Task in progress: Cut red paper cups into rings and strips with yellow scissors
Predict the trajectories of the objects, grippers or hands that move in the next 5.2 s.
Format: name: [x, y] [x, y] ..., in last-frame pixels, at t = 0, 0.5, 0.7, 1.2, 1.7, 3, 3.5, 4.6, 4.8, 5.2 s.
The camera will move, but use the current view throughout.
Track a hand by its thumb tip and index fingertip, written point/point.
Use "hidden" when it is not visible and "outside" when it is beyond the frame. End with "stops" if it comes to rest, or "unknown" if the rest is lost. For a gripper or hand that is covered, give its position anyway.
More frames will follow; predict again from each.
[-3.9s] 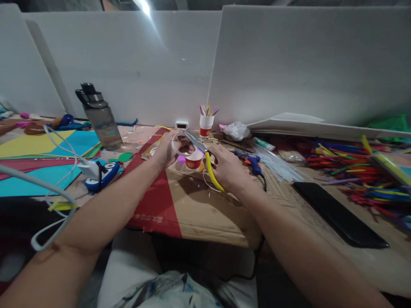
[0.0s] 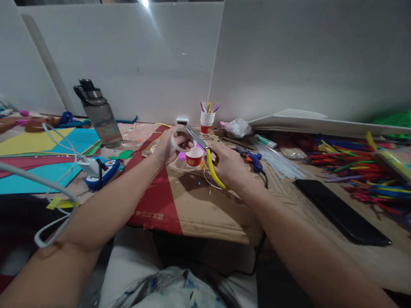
left hand: [194, 133]/[189, 134] [198, 139]/[192, 141] [198, 139]/[194, 141] [199, 137]/[192, 138] [199, 137]/[194, 139] [193, 130]/[187, 131] [193, 129]/[189, 131] [195, 131]/[186, 136] [195, 132]/[189, 137] [193, 130]/[187, 132]

